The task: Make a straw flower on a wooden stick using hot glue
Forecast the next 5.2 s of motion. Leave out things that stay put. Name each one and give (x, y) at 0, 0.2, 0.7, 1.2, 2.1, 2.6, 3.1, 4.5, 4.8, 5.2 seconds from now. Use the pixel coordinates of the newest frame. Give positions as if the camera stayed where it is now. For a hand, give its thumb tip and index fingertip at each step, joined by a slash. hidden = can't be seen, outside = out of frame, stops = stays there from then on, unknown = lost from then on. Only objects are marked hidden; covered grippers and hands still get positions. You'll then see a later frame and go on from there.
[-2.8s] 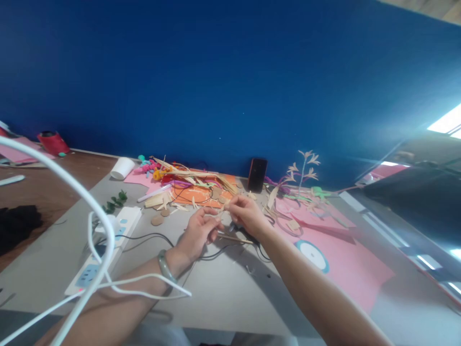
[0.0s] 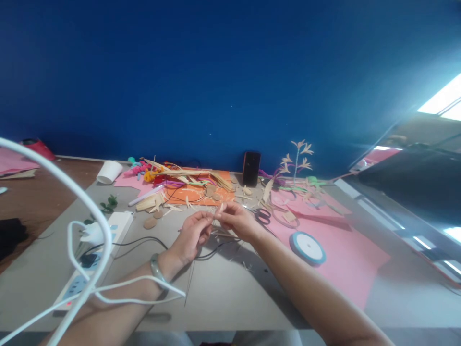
small straw flower piece: (219, 210) (219, 210) (217, 211) (219, 211) (218, 220) (216, 218) (215, 219) (219, 214) stops
right hand: (215, 215)/(221, 216) (215, 215)/(222, 216) (223, 205)/(219, 210) (218, 210)/(223, 216) (216, 213)/(223, 217) (230, 195)/(220, 207) (214, 214)/(218, 215) (221, 213)/(221, 207) (217, 215)/(218, 215) (219, 210)/(225, 217)

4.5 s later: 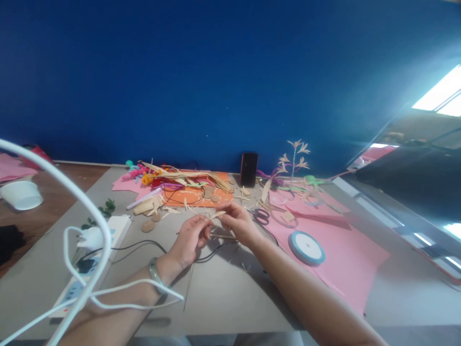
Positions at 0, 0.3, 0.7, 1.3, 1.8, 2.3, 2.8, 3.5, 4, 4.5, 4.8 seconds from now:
small straw flower piece: (216, 215) (215, 211) (217, 212) (212, 210) stops
black hot glue gun: (228, 233) (228, 233) (228, 233) (228, 233) (233, 220) (245, 206) (232, 219) stops
left hand: (211, 218)/(211, 225) (212, 216)/(211, 224) (215, 220)/(211, 223) (212, 218)/(206, 220) (212, 218)/(206, 221) (207, 215)/(204, 219) (209, 216)/(205, 219) stops
right hand: (218, 215)/(218, 209) (214, 217)/(215, 216) (216, 212)/(223, 219) (232, 201)/(235, 206) (242, 230)/(242, 223) (241, 214)/(246, 214) (231, 227)/(241, 241) (231, 227)/(242, 240) unknown

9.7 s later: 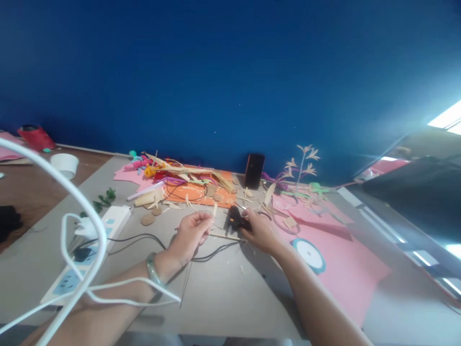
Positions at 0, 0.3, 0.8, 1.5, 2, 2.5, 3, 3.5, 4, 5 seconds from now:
small straw flower piece: (215, 210) (224, 219) (232, 216) (230, 211) (229, 211) (229, 211) (228, 211) (227, 211) (226, 213) (223, 211)
black hot glue gun: (236, 221) (239, 232) stops
left hand: (216, 219)/(211, 222) (224, 226)/(218, 231) (217, 220)/(222, 227) (220, 224)/(215, 228) stops
right hand: (245, 229)/(243, 219) (232, 220)/(229, 225) (236, 206)/(239, 216) (228, 210)/(230, 218) (228, 211)/(229, 219) (228, 211)/(228, 220) (227, 211)/(228, 219) (226, 212)/(227, 219) (227, 211)/(227, 219) (220, 220)/(225, 219)

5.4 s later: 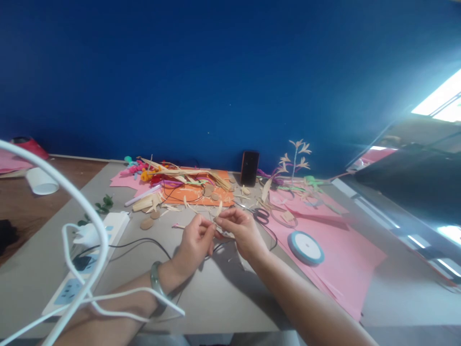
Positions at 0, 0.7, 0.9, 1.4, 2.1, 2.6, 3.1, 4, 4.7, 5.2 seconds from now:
small straw flower piece: (219, 210) (220, 209) (219, 210) (214, 205) (206, 197) (195, 193) (204, 198) (209, 205) (227, 190) (217, 202)
left hand: (217, 224)/(211, 229) (216, 223)/(211, 229) (216, 223)/(211, 229) (212, 217)/(206, 221) (205, 210)/(198, 213) (197, 203)/(191, 206) (210, 213)/(206, 213) (216, 221)/(210, 224) (206, 209)/(210, 216) (216, 223)/(213, 211)
right hand: (217, 219)/(223, 217) (217, 219)/(223, 217) (218, 221)/(223, 216) (225, 219)/(222, 214) (211, 221)/(211, 225) (235, 205)/(237, 211) (230, 205)/(230, 210) (226, 212)/(222, 213) (232, 197)/(236, 203) (219, 211)/(223, 216)

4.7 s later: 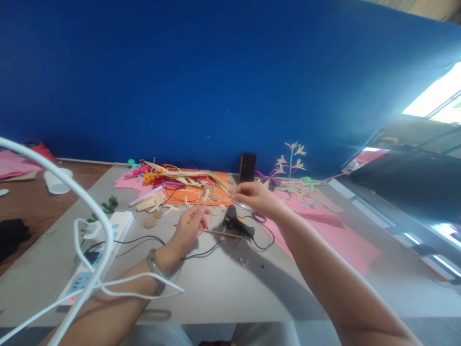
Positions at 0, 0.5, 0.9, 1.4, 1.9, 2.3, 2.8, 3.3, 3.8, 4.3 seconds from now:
small straw flower piece: (225, 189) (216, 201) (213, 201) (238, 181) (221, 195) (215, 197) (213, 202) (199, 195) (207, 198) (202, 194)
left hand: (206, 207)/(210, 214) (215, 220)/(212, 210) (213, 215)/(208, 218) (209, 212)/(204, 214) (203, 206)/(203, 208) (188, 196)/(210, 205) (180, 195)/(204, 199) (197, 203)/(198, 209) (204, 209)/(204, 215) (202, 205)/(199, 212)
right hand: (230, 196)/(233, 201) (218, 208)/(222, 213) (214, 209)/(217, 214) (239, 185)/(242, 189) (219, 201)/(223, 204) (217, 203)/(219, 205) (217, 208)/(217, 209) (217, 199)/(221, 203) (211, 205)/(213, 210) (223, 192)/(228, 194)

